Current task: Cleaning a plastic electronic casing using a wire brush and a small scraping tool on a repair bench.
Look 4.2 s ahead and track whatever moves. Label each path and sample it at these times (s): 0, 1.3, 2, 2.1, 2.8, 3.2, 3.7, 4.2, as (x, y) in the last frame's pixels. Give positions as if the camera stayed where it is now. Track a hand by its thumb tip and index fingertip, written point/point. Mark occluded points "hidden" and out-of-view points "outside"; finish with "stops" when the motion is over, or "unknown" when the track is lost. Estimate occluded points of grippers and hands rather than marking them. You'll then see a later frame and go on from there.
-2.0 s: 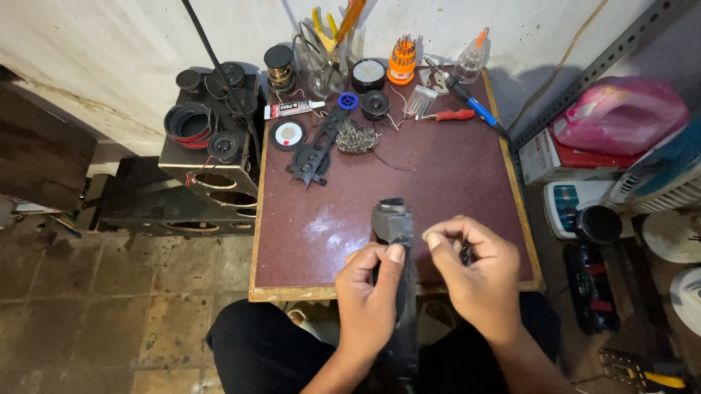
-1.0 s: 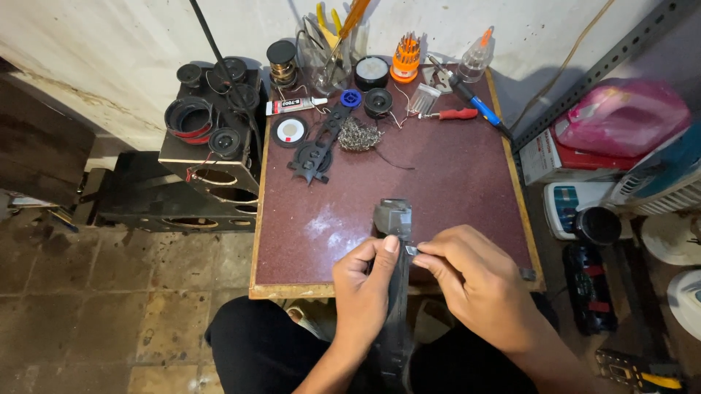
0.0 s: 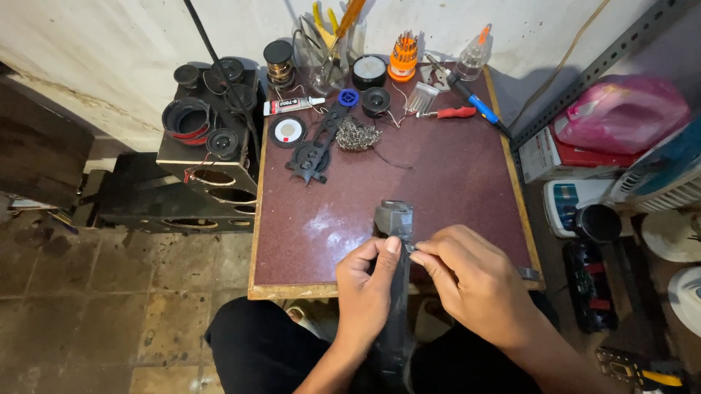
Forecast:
slim metal scraping knife: (471, 260) (470, 252) (464, 250) (464, 248) (471, 245) (459, 246) (466, 250) (469, 243)
left hand: (395, 240)/(403, 265) (404, 251)/(407, 256) (400, 246)/(404, 253) (400, 247)/(403, 254) (403, 246)/(407, 248) (390, 239)/(401, 259) (391, 238)/(407, 251) (393, 238)/(412, 246)
right hand: (418, 255)/(424, 252) (414, 243)/(423, 247) (416, 240)/(415, 239) (411, 238)/(416, 238) (416, 236)/(420, 236) (432, 238)/(424, 237) (419, 241)/(418, 235) (421, 237)/(418, 229)

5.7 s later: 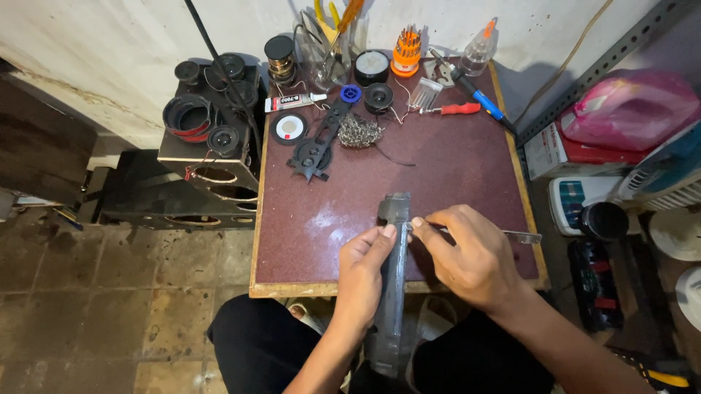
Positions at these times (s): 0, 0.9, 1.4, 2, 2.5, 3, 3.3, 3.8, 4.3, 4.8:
slim metal scraping knife: (472, 232) (461, 233) (466, 232) (473, 232) (473, 230) (471, 261) (466, 250) (462, 246) (464, 254) (469, 256)
left hand: (393, 228)/(410, 239) (399, 229)/(412, 244) (408, 230)/(403, 261) (397, 224)/(405, 238) (395, 227)/(402, 240) (387, 219)/(396, 231) (393, 217)/(397, 234) (404, 230)/(398, 257) stops
right hand: (424, 228)/(418, 221) (419, 229)/(419, 229) (423, 226)/(424, 218) (428, 226)/(435, 236) (428, 216)/(427, 216) (451, 206)/(437, 237) (434, 229)/(427, 247) (426, 234)/(419, 227) (426, 243)/(421, 242) (426, 243)/(422, 243)

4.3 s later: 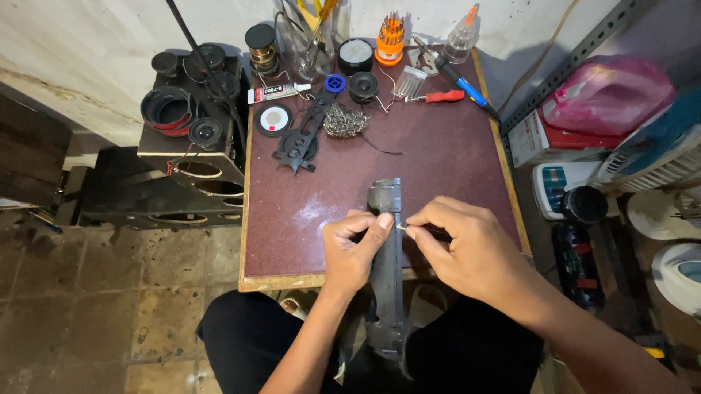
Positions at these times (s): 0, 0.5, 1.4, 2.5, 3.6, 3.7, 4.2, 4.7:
black plastic speaker casing: (386, 269) (387, 267) (388, 268) (393, 267) (388, 252) stops
slim metal scraping knife: (451, 239) (456, 239) (461, 239) (469, 233) (469, 256) (471, 247) (471, 255) (471, 261)
left hand: (390, 217)/(385, 248) (390, 216)/(384, 246) (393, 218)/(385, 248) (400, 217)/(390, 246) (392, 203)/(387, 229) (393, 202)/(387, 231) (392, 202)/(389, 225) (392, 195)/(369, 232)
right hand: (414, 229)/(409, 228) (414, 228)/(411, 229) (413, 231)/(412, 236) (423, 225)/(422, 229) (418, 256)/(420, 263) (417, 242)/(419, 249) (420, 256)/(425, 265) (418, 261)/(420, 266)

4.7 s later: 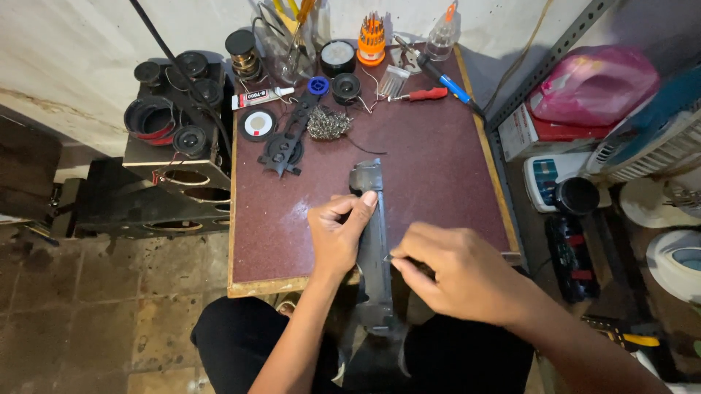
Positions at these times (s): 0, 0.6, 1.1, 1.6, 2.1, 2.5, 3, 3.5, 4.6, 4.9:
black plastic speaker casing: (373, 248) (374, 248) (376, 247) (373, 228) (372, 228) (370, 232) (375, 232) (379, 232) (386, 234) (392, 236)
slim metal scraping knife: (450, 259) (452, 269) (435, 277) (448, 237) (454, 244) (424, 260) (414, 262) (454, 216) (444, 225) (455, 214)
left hand: (372, 196)/(351, 234) (372, 196)/(353, 234) (374, 198)/(358, 233) (326, 185)/(349, 215) (326, 195)/(357, 218) (348, 207)/(372, 221) (353, 213)/(369, 232) (352, 215)/(378, 226) (367, 222)/(374, 251) (380, 226)/(378, 249)
right hand: (399, 261)/(401, 266) (399, 276)/(403, 278) (398, 293)/(401, 293) (420, 233)/(417, 235) (410, 239)/(418, 233) (372, 247)/(375, 243) (382, 247)/(393, 255) (403, 198)/(404, 209) (411, 191)/(401, 201) (424, 183)/(407, 200)

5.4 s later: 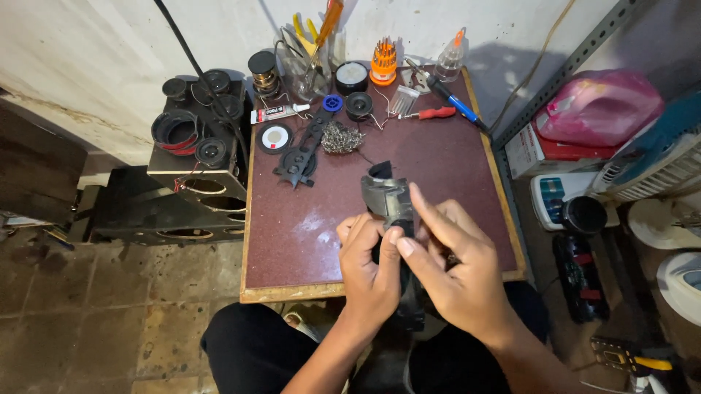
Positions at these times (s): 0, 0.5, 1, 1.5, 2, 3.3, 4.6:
black plastic speaker casing: (402, 243) (376, 231) (375, 217) (395, 201) (403, 202) (386, 222) (360, 197)
slim metal scraping knife: (451, 259) (443, 305) (456, 272) (453, 283) (442, 291) (435, 221) (429, 205)
left hand: (393, 231)/(396, 252) (352, 213)/(358, 244) (355, 227)/(375, 218) (391, 230)/(371, 203) (364, 229)/(374, 206) (340, 231)/(351, 242) (274, 200)/(320, 226)
right hand: (404, 245)/(413, 189) (400, 290)/(396, 250) (416, 264)/(414, 257) (422, 255)/(423, 246) (422, 250)/(425, 245) (437, 218)/(421, 206) (434, 201)/(432, 195)

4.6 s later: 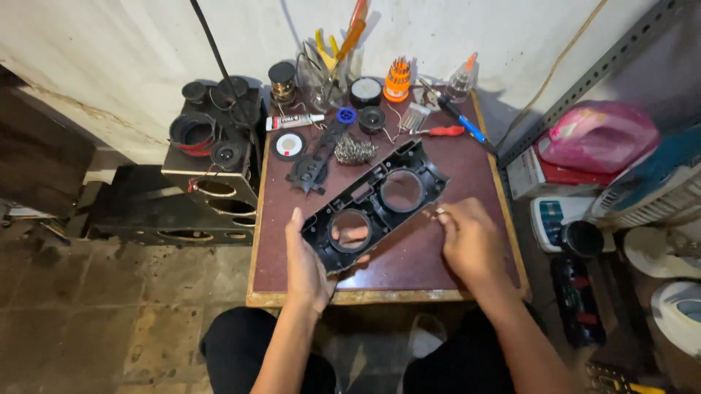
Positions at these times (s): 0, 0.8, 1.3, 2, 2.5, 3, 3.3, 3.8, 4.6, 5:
black plastic speaker casing: (373, 207) (385, 183) (390, 191) (391, 199) (394, 199) (402, 198) (398, 204) (383, 231) (369, 218) (370, 222)
slim metal scraping knife: (440, 218) (434, 211) (429, 206) stops
left hand: (290, 204)/(333, 232) (369, 161)/(364, 149) (370, 170)/(376, 166) (375, 168)/(374, 168) (396, 174)/(400, 169) (404, 176)/(402, 179) (400, 186)/(401, 183) (390, 205)/(405, 186) (398, 211)/(385, 208) (401, 217)/(383, 211)
right hand: (440, 215)/(439, 209) (434, 154)/(425, 151) (435, 155)/(425, 147) (443, 153)/(423, 161) (442, 165)/(426, 157) (445, 174)/(427, 154) (448, 179)/(431, 158) (415, 202)/(403, 182) (433, 189)/(427, 189) (433, 189)/(427, 193)

